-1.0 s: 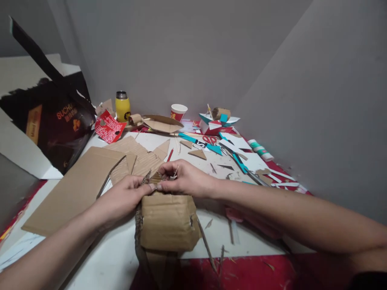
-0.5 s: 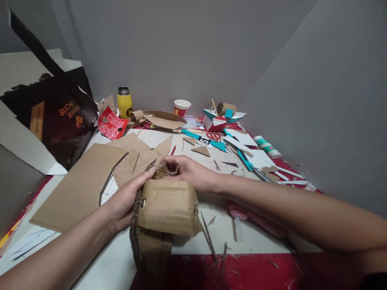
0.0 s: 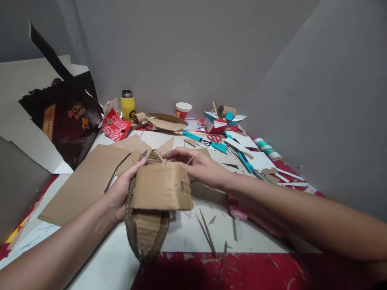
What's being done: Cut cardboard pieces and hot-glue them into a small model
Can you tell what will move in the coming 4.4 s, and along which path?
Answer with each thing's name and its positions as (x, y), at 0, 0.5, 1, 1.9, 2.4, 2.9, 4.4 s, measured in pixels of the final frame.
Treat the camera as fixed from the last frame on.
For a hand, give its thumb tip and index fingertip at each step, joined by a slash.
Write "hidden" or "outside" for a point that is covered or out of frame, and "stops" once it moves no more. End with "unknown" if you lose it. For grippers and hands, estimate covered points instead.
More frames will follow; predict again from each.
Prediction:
brown cardboard boat model with canopy: (156, 197) (157, 185) (159, 190) (156, 192) (158, 197) (166, 224) (181, 222)
left hand: (149, 161)/(160, 165) (145, 155)/(156, 157) (149, 156)/(158, 158) unknown
right hand: (170, 167)/(168, 164) (180, 223)/(176, 221) (166, 217)/(159, 219) (166, 219)/(161, 215) (171, 217)/(162, 218) (192, 175)/(182, 167) (179, 185)/(176, 180)

